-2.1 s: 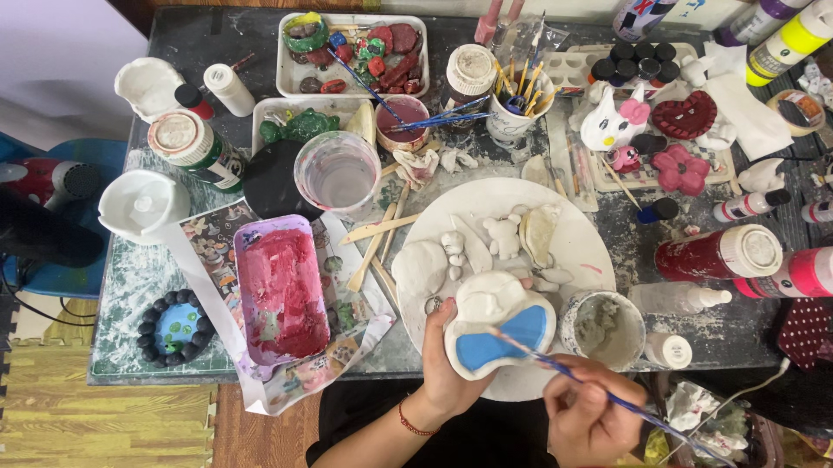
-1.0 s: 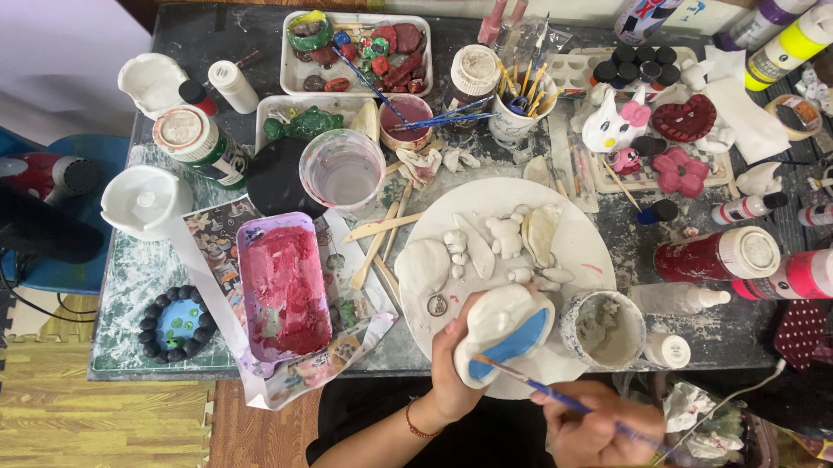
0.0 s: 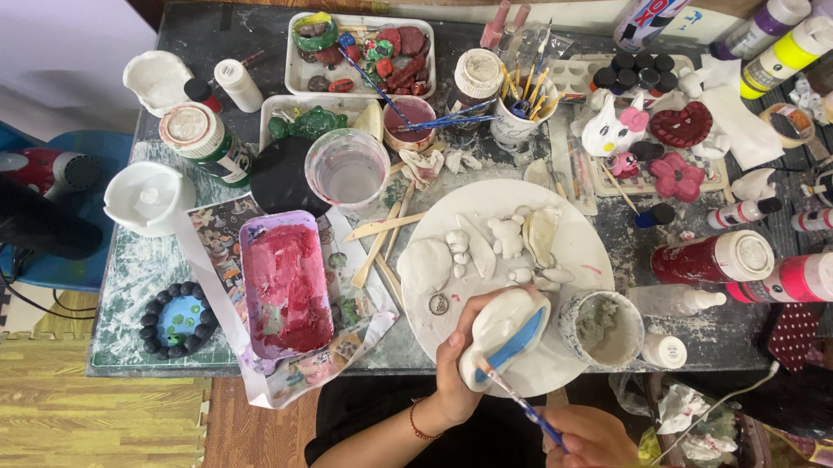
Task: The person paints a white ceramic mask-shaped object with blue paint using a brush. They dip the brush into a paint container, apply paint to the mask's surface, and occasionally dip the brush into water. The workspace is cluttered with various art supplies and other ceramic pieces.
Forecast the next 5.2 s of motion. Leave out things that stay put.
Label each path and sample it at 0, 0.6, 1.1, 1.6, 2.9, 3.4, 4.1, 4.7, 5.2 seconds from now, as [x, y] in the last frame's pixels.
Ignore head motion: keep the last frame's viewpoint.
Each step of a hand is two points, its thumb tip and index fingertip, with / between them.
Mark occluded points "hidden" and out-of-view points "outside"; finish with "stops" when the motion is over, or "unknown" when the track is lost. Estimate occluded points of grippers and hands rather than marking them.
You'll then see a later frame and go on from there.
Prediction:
long blue paintbrush: [531, 412] [532, 411] [533, 411] [533, 407] [587, 406] [576, 409] [593, 388] [564, 393] [544, 401]
left hand: [457, 328]/[514, 295] [457, 329]/[515, 296] [456, 329]/[515, 296] [456, 326]/[517, 295] [448, 312]/[506, 283] [446, 308]/[503, 284] [438, 298]/[510, 280] stops
right hand: [559, 444]/[559, 416] [551, 439]/[547, 416] [549, 429]/[566, 417] [555, 429]/[569, 424] [587, 402]/[591, 389] [590, 417]/[594, 398] [598, 402]/[589, 394] [580, 409]/[564, 394] [560, 424]/[562, 401]

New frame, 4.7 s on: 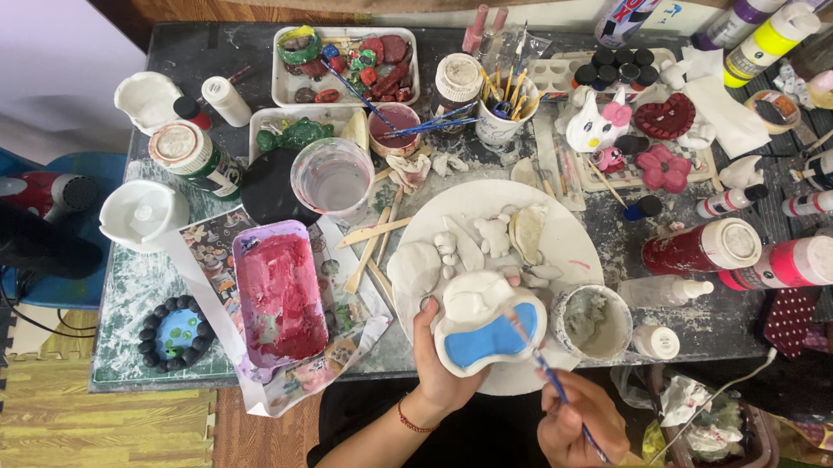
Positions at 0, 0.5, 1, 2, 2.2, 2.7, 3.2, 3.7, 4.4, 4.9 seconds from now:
white ceramic mask-shaped dish with blue inside: [488, 324] [489, 325] [486, 324] [484, 324] [484, 323] [485, 321] [484, 322] [484, 322] [483, 322] [403, 317]
long blue paintbrush: [557, 386] [537, 395] [685, 391] [660, 362] [661, 369] [653, 372] [643, 371] [631, 379] [713, 374] [575, 299]
left hand: [428, 297]/[498, 276] [430, 297]/[497, 278] [434, 298]/[496, 277] [431, 296]/[494, 277] [432, 295]/[494, 275] [433, 295]/[494, 277] [432, 296]/[493, 276] [431, 296]/[492, 279] [429, 297]/[490, 276] [340, 315]/[391, 269]
right hand: [572, 401]/[558, 387] [554, 417]/[556, 394] [659, 368]/[670, 365] [627, 331]/[637, 333] [632, 340]/[644, 338] [622, 341]/[633, 342] [616, 342]/[629, 341] [601, 341]/[615, 342] [710, 363]/[690, 367] [534, 283]/[547, 275]

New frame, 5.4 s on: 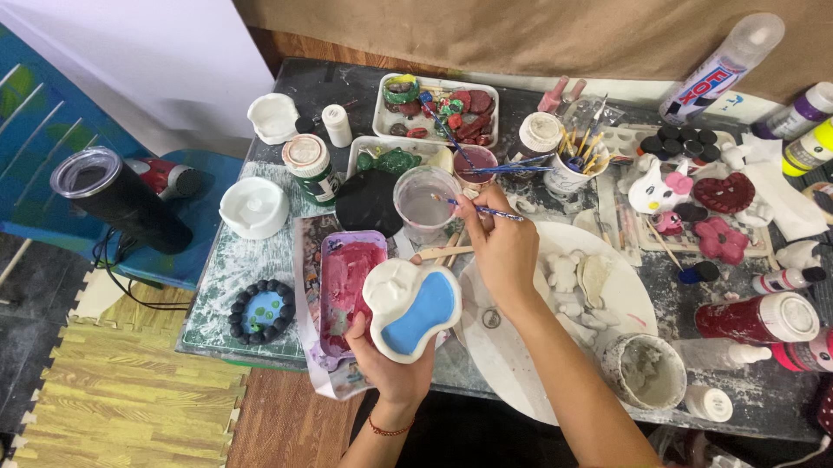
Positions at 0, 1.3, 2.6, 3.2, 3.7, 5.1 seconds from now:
white ceramic mask-shaped dish with blue inside: [410, 308] [339, 304] [366, 317] [424, 341] [569, 399] outside
long blue paintbrush: [479, 208] [478, 217] [509, 339] [587, 401] [654, 448] outside
clear plastic water cup: [427, 200] [435, 228] [455, 367] [460, 378] stops
left hand: [357, 312]/[395, 268] [277, 316]/[319, 269] [298, 327]/[350, 277] [347, 323]/[422, 281] [511, 370]/[568, 339] outside/[660, 431]
right hand: [460, 202]/[470, 208] [415, 263]/[465, 216] [449, 409]/[484, 357] [494, 427]/[568, 394] outside/[626, 434] outside/[680, 456]

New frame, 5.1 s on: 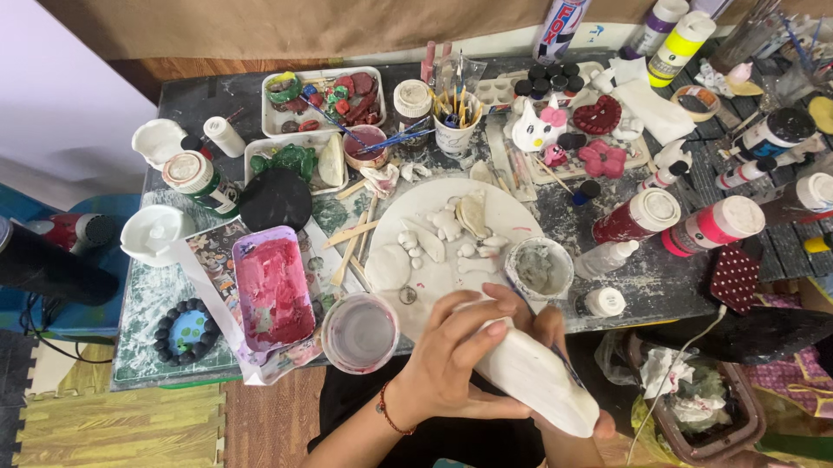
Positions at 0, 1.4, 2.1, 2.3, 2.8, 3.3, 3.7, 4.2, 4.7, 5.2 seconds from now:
white ceramic mask-shaped dish with blue inside: [531, 372] [499, 327] [500, 330] [500, 328] [502, 321] stops
long blue paintbrush: [562, 358] [651, 370] [655, 387] [636, 396] [573, 391] [566, 384] [559, 389] [557, 390] [574, 393] [575, 398]
left hand: [533, 414]/[500, 326] [501, 353]/[471, 287] [500, 355]/[474, 292] [499, 354]/[475, 290] [498, 349]/[476, 283] stops
right hand: [608, 418]/[539, 345] [644, 360]/[626, 355] [648, 374]/[633, 362] [640, 396]/[630, 375] [576, 403]/[586, 383] [566, 396]/[584, 383] [563, 408]/[570, 388] [559, 400]/[568, 389] [575, 393]/[576, 376] [566, 398]/[572, 380]

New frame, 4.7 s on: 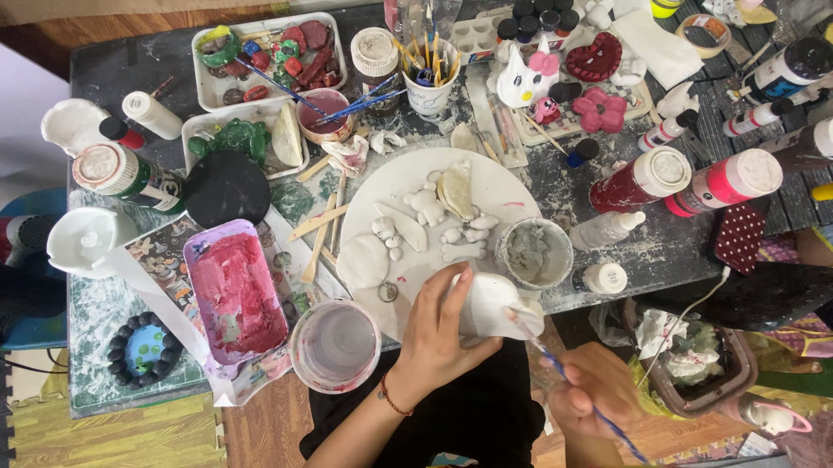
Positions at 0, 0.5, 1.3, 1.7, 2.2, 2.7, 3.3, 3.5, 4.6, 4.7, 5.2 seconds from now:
long blue paintbrush: [578, 387] [579, 392] [583, 393] [572, 394] [557, 389] [605, 387] [586, 386] [608, 393] [609, 388] [607, 377] [613, 377]
right hand: [580, 389]/[579, 367] [569, 395]/[575, 371] [592, 405]/[589, 376] [572, 407]/[570, 379] [558, 402]/[550, 374] [585, 370]/[585, 352] [582, 383]/[576, 358] [606, 397]/[614, 365] [576, 376]/[578, 358] [573, 356]/[577, 345] [575, 348]/[567, 346]

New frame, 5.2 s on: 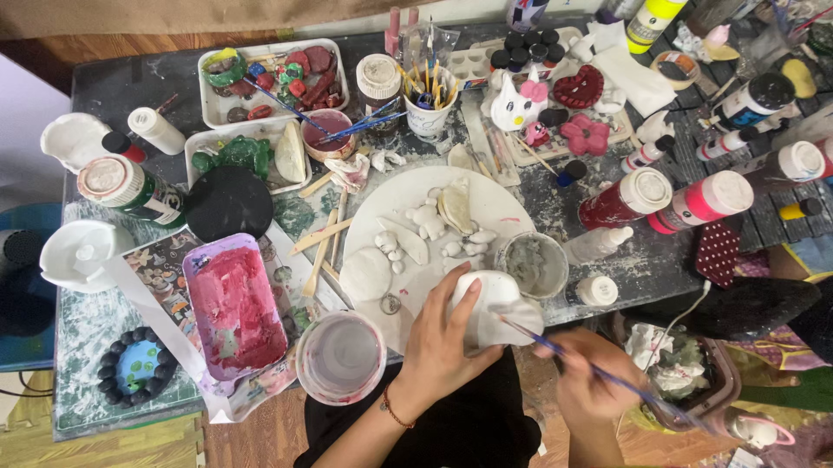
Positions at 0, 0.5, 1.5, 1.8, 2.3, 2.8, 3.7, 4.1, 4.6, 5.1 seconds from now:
white ceramic mask-shaped dish with blue inside: [495, 309] [494, 309] [499, 307] [499, 306] [498, 307] [500, 307] [489, 328] [477, 338] [481, 328] [477, 323]
long blue paintbrush: [607, 376] [627, 379] [624, 372] [619, 367] [622, 361] [626, 359] [615, 365] [586, 357] [576, 380] [587, 375]
left hand: [498, 348]/[475, 281] [498, 342]/[474, 276] [500, 343]/[477, 276] [501, 342]/[476, 277] [501, 342]/[475, 274] [502, 343]/[474, 274] [492, 367]/[445, 293] [480, 377]/[434, 298] [483, 363]/[443, 287] [485, 365]/[443, 284]
right hand: [570, 349]/[562, 348] [597, 342]/[586, 351] [585, 344]/[591, 342] [583, 341]/[591, 339] [587, 338]/[592, 334] [598, 339]/[604, 336] [612, 360]/[593, 353] [548, 346]/[553, 338] [542, 358]/[551, 352] [553, 346]/[567, 348]

